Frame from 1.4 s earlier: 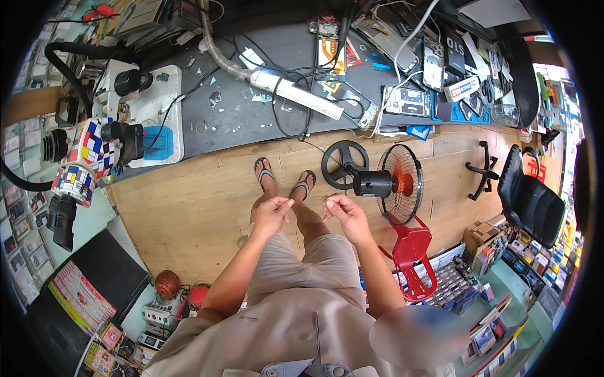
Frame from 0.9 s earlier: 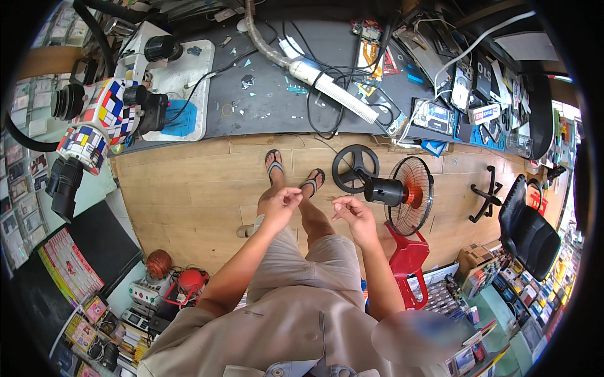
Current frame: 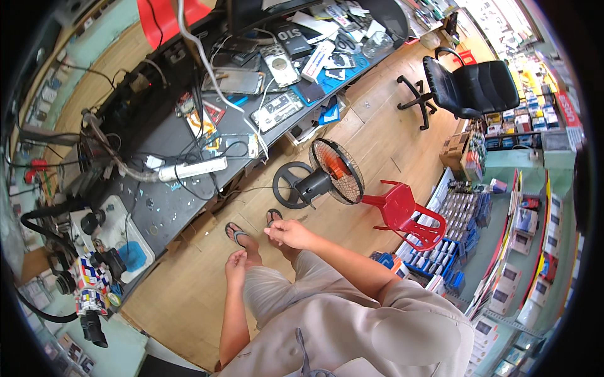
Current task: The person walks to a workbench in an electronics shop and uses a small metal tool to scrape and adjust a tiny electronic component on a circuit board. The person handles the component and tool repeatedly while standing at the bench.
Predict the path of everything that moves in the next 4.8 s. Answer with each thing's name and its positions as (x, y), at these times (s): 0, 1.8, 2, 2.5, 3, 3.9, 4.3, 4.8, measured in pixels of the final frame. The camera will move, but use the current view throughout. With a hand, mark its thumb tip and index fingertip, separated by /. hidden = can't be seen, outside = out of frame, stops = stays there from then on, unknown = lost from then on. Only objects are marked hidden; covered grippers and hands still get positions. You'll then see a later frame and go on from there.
thin metal scraper tool: hidden hidden (366, 20) (297, 74) (181, 211) (167, 186) stops
left hand: (243, 253)/(243, 251) (245, 283)/(246, 282) (244, 279)/(244, 276) (208, 267)/(202, 262) (172, 234)/(166, 229) (168, 230)/(162, 227) stops
right hand: (266, 231)/(272, 238) (344, 32)/(346, 35) (361, 14)/(362, 19) (310, 132)/(291, 123) (185, 215)/(179, 206) (165, 185)/(167, 183) (166, 186)/(168, 183) (170, 186)/(171, 183)

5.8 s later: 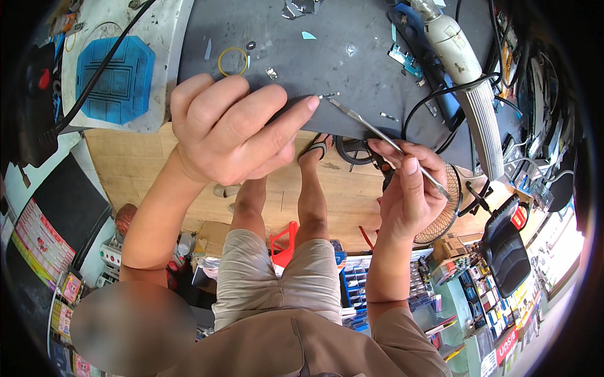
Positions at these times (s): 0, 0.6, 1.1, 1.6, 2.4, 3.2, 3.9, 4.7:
tiny black flex strip with silver contacts: (329, 95) (329, 95) (329, 95) (329, 95) (328, 95) (328, 106) (320, 102) (297, 106)
right hand: (406, 163)/(405, 147) (402, 160)/(403, 144) (404, 160)/(404, 145) (406, 161)/(407, 146) (420, 157)/(415, 142) stops

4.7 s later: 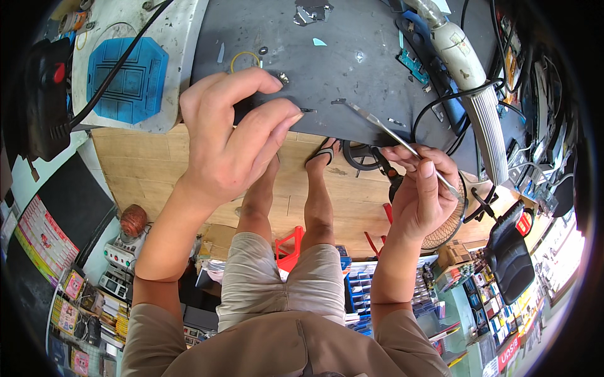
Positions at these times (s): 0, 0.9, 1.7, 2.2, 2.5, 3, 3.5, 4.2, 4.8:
thin metal scraper tool: (406, 144) (408, 144) (411, 142) (414, 142) (414, 141) (415, 142) (410, 71) (411, 87) (410, 103)
tiny black flex strip with silver contacts: (308, 110) (285, 111) (282, 85) stops
left hand: (284, 116)/(288, 109) (263, 122)/(265, 110) (265, 96)/(264, 87) stops
right hand: (425, 165)/(421, 149) (428, 165)/(422, 149) (429, 163)/(424, 146) (431, 161)/(426, 144) (431, 160)/(426, 143) (433, 162)/(429, 143) (431, 82)/(419, 68) unknown

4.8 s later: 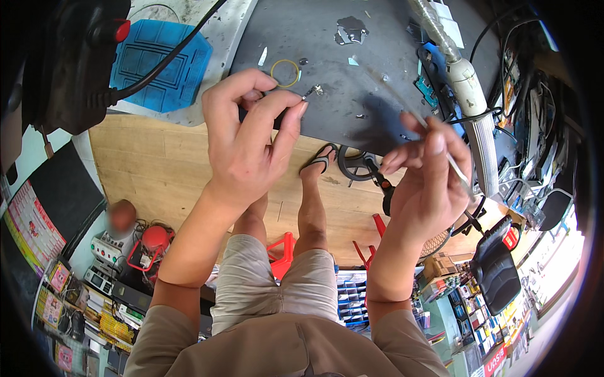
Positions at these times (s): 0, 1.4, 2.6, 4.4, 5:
thin metal scraper tool: (423, 123) (373, 141) (417, 117) (371, 145) (372, 144)
right hand: (436, 141)/(427, 118) (380, 156)/(380, 141) (430, 132)/(423, 117) (378, 159)/(379, 145) (379, 158)/(380, 144)

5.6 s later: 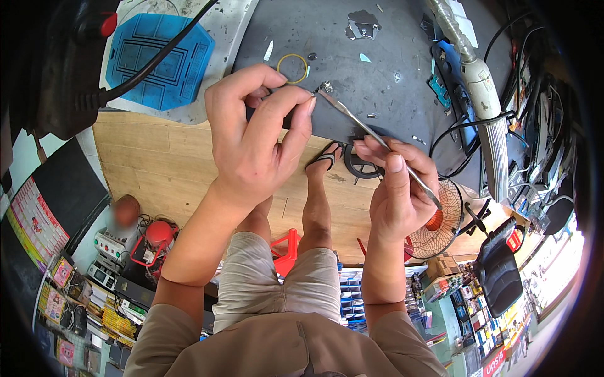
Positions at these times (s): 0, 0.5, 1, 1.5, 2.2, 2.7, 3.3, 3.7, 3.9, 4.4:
thin metal scraper tool: (383, 143) (383, 143) (398, 137) (432, 98) (393, 141) (386, 144) stops
right hand: (391, 160)/(393, 144) (390, 159)/(391, 144) (415, 160)/(412, 141) (442, 108)/(432, 92) (405, 162)/(408, 146) (393, 161)/(395, 144) stops

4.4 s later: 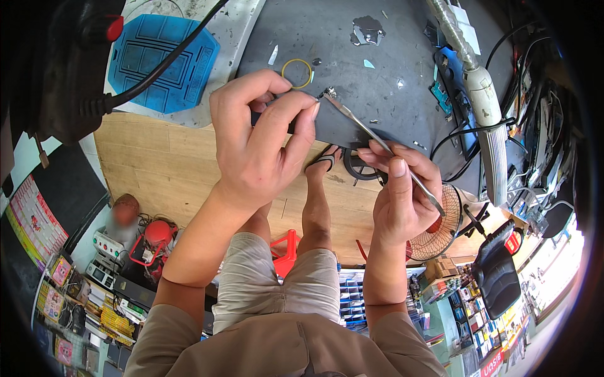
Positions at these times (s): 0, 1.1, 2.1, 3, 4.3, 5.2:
thin metal scraper tool: (388, 149) (424, 149) (468, 202) (471, 201) (465, 191) (463, 197)
tiny black and silver strip component: (420, 145) (420, 145) (420, 145) (412, 140) (323, 103) (321, 108)
left hand: (306, 110)/(309, 99) (306, 109)/(309, 98) (367, 160)/(377, 151) (391, 142)/(402, 136) (315, 112)/(310, 109) (316, 120)/(310, 115)
right hand: (393, 163)/(395, 149) (436, 167)/(431, 144) (473, 217)/(473, 202) (476, 215)/(476, 201) (472, 203)/(469, 187) (469, 207)/(466, 192)

